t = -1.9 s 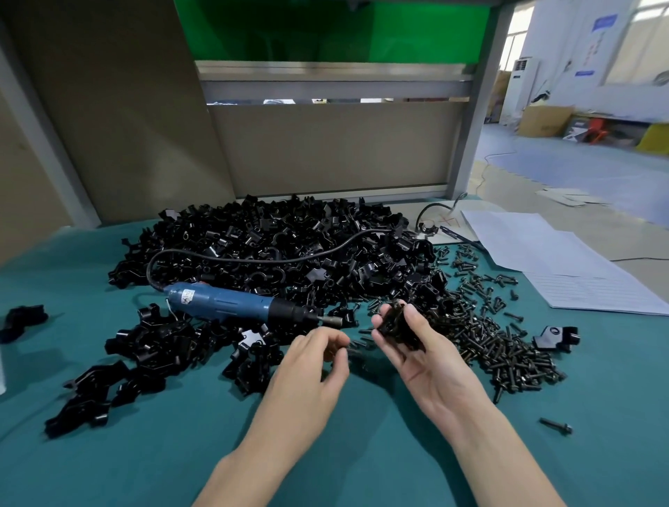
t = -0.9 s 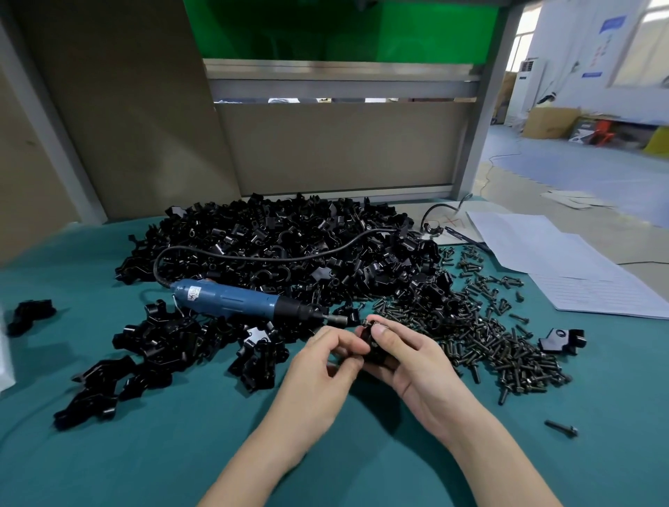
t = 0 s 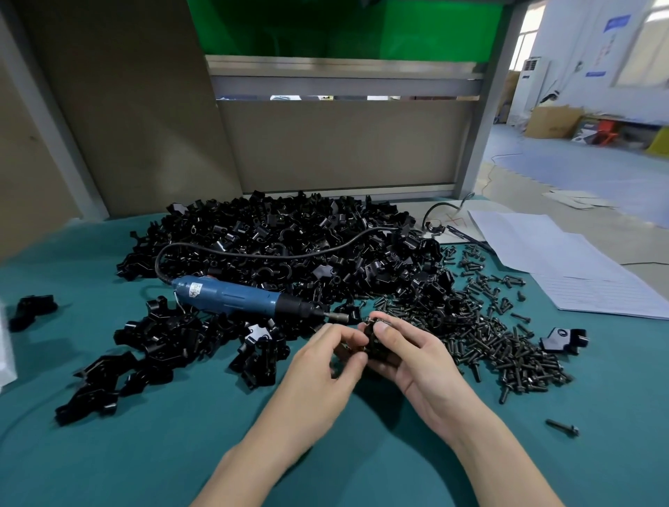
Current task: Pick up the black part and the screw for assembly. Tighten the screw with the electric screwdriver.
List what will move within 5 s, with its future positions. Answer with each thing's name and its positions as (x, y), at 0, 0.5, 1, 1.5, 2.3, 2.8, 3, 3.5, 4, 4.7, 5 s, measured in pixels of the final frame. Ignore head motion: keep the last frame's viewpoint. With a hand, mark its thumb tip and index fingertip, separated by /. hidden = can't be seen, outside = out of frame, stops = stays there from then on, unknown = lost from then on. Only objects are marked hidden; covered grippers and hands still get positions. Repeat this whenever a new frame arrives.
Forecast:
blue electric screwdriver: (254, 301) (254, 301) (254, 301) (257, 300) (262, 289) (280, 275) (284, 272) (283, 271) (286, 276) stops
black metal clamp: (376, 341) (373, 341) (374, 343) (377, 338) (391, 327) (395, 327) (399, 324) stops
left hand: (364, 354)/(369, 347) (367, 351)/(363, 341) (364, 348)/(358, 356) (260, 285)/(240, 305) (265, 270)/(252, 279) (288, 246)/(283, 258) (288, 245)/(285, 256) (289, 247)/(284, 256) (293, 251)/(290, 260) (296, 254)/(293, 263) (297, 258)/(296, 268)
right hand: (378, 324)/(364, 311) (373, 327)/(361, 313) (371, 329)/(359, 317) (381, 323)/(368, 312) (395, 312)/(380, 304) (398, 311)/(388, 302) stops

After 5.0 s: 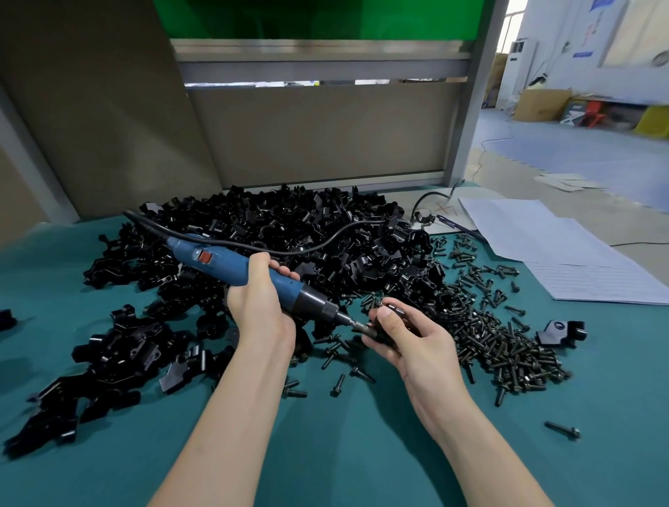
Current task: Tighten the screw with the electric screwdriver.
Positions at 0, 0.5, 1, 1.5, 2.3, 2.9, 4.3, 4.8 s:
blue electric screwdriver: (266, 281) (266, 278) (267, 293) (233, 288) (244, 289) (248, 290) (249, 293) (239, 295)
black metal clamp: (389, 326) (390, 324) (393, 320) (389, 321) (378, 330) (375, 331) (375, 332) (383, 323)
left hand: (274, 258)/(272, 269) (278, 256)/(273, 268) (271, 271)/(270, 278) (234, 259)/(230, 267) (245, 263)/(243, 270) (248, 263)/(247, 269) (250, 271)/(246, 278) (222, 270)/(220, 281)
right hand: (384, 310)/(378, 300) (385, 311)/(378, 302) (371, 311)/(374, 299) (369, 316)/(371, 294) (350, 327)/(353, 310) (353, 325)/(352, 307) (347, 327)/(354, 310) (357, 315)/(364, 297)

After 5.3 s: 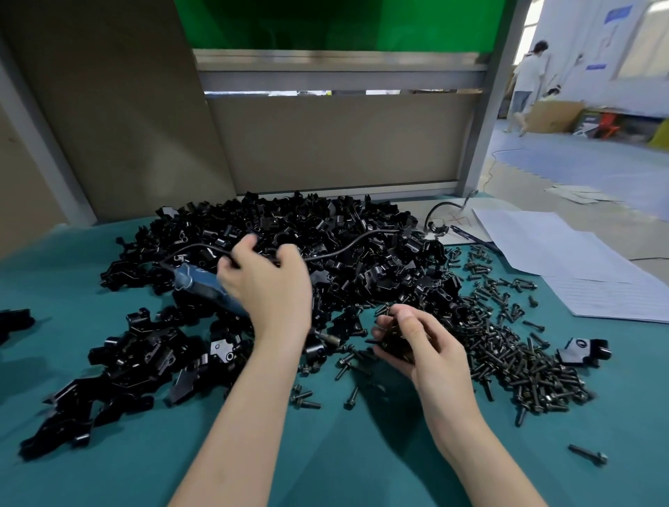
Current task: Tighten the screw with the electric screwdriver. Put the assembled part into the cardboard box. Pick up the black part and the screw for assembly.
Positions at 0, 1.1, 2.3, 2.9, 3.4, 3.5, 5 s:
blue electric screwdriver: (238, 303) hidden (245, 317) stops
black metal clamp: (398, 337) outside hidden hidden hidden hidden hidden
black metal clamp: hidden hidden hidden (273, 360) (301, 364) (313, 360) (410, 315)
left hand: (284, 248)/(255, 234) outside (320, 380)/(254, 334) (291, 345)/(300, 337) (316, 345)/(306, 336) (315, 344)/(309, 335) (319, 249)/(315, 244)
right hand: (404, 313)/(388, 310) outside (385, 352)/(407, 318) (386, 332)/(373, 316) (318, 357)/(306, 324) (310, 364)/(308, 326) (399, 318)/(403, 293)

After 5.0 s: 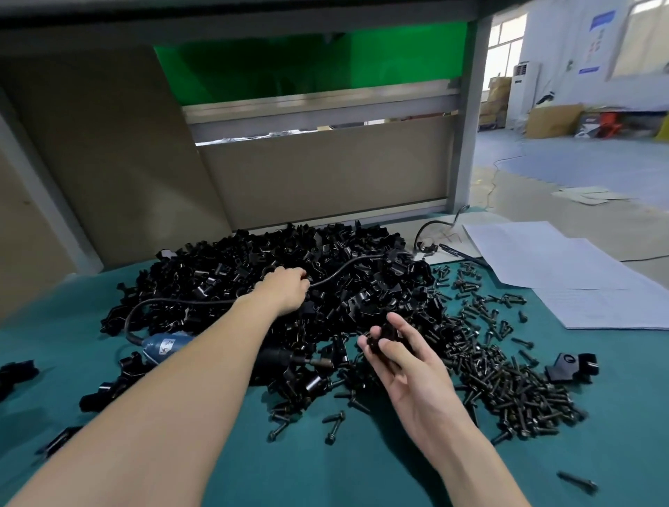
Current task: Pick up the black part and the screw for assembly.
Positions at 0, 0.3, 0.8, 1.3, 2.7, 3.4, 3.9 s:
black metal clamp: (389, 342) (387, 343) (384, 348) (339, 369) (334, 370) (391, 355) (362, 369)
black clamp half: hidden hidden (249, 270) (285, 362) (322, 372) hidden hidden
dark screw: hidden hidden hidden hidden hidden (336, 430) (328, 389)
left hand: (305, 279)/(303, 274) (305, 269)/(300, 275) (248, 251)/(251, 258) (273, 354)/(292, 340) (332, 387)/(323, 362) (345, 423)/(344, 409) (327, 396)/(338, 384)
right hand: (378, 346)/(381, 319) (374, 347)/(379, 319) (375, 347)/(378, 320) (342, 356)/(333, 333) (334, 366)/(328, 340) (395, 342)/(385, 325) (365, 357)/(353, 339)

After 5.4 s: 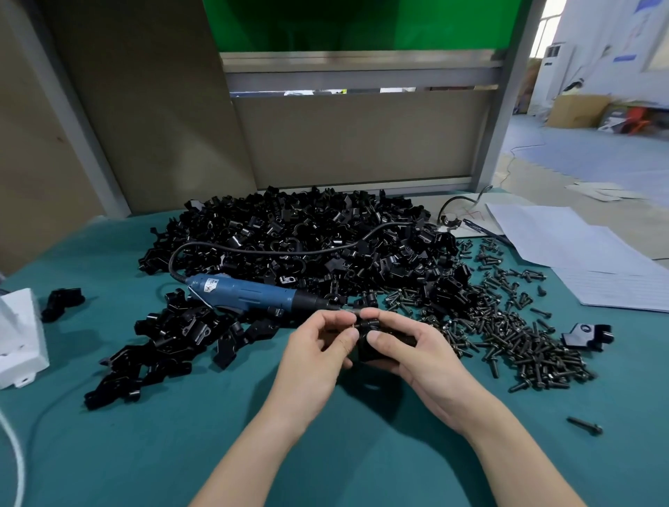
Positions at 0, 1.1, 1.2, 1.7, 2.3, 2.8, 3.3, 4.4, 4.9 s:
black metal clamp: (374, 342) (372, 342) (372, 343) (410, 312) (393, 319) (380, 327) (381, 327) (382, 333) (384, 333)
dark screw: hidden hidden hidden (360, 363) (370, 334) (366, 337) hidden (363, 333) hidden
left hand: (353, 330)/(356, 322) (351, 318)/(357, 327) (351, 322)/(357, 332) (366, 359)/(357, 354) (368, 340)/(373, 334) (369, 341)/(372, 337) (373, 332)/(365, 330) (370, 337)/(371, 345) (373, 341)/(373, 347)
right hand: (370, 335)/(358, 313) (367, 335)/(357, 313) (367, 337)/(357, 314) (414, 304)/(404, 287) (397, 308)/(386, 290) (383, 317)/(373, 297) (381, 317)/(372, 297) (378, 324)/(367, 304) (380, 322)/(372, 306)

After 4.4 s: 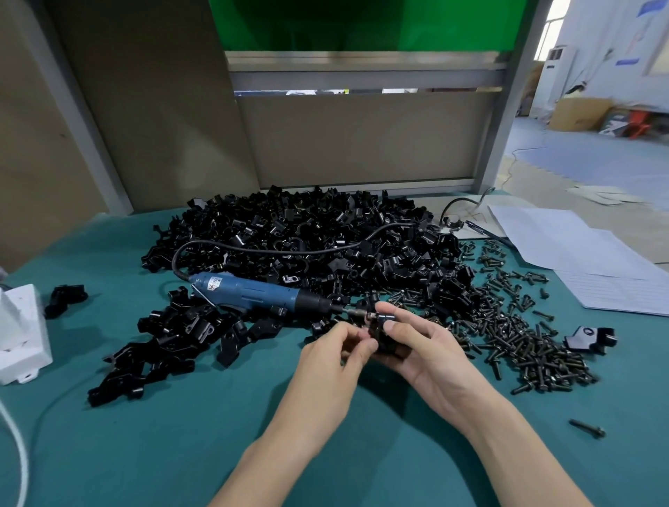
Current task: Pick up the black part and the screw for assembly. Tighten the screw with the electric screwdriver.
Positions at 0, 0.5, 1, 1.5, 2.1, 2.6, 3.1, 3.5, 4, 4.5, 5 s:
blue electric screwdriver: (273, 297) (273, 297) (274, 298) (280, 293) (306, 227) (293, 238) (298, 244) (302, 246) (304, 245) (296, 262) (286, 274)
black metal clamp: (386, 333) (387, 333) (391, 325) (402, 323) (408, 313) (410, 309) (414, 309) (415, 309) (415, 310) (418, 304) (407, 303)
left hand: (373, 337)/(375, 345) (376, 341)/(377, 347) (267, 292)/(267, 297) (276, 272)/(273, 287) (318, 188)/(314, 200) (305, 214)/(296, 224) (310, 223)/(300, 230) (313, 225)/(306, 233) (316, 228)/(310, 234) (305, 243)/(296, 249) (287, 252)/(283, 258)
right hand: (381, 324)/(371, 304) (383, 323)/(375, 306) (391, 315)/(383, 303) (405, 308)/(393, 298) (410, 297)/(402, 284) (408, 301)/(399, 287) (412, 298)/(406, 286) (413, 298)/(406, 286) (415, 299)/(407, 289) (408, 296)/(405, 279) (384, 300)/(389, 277)

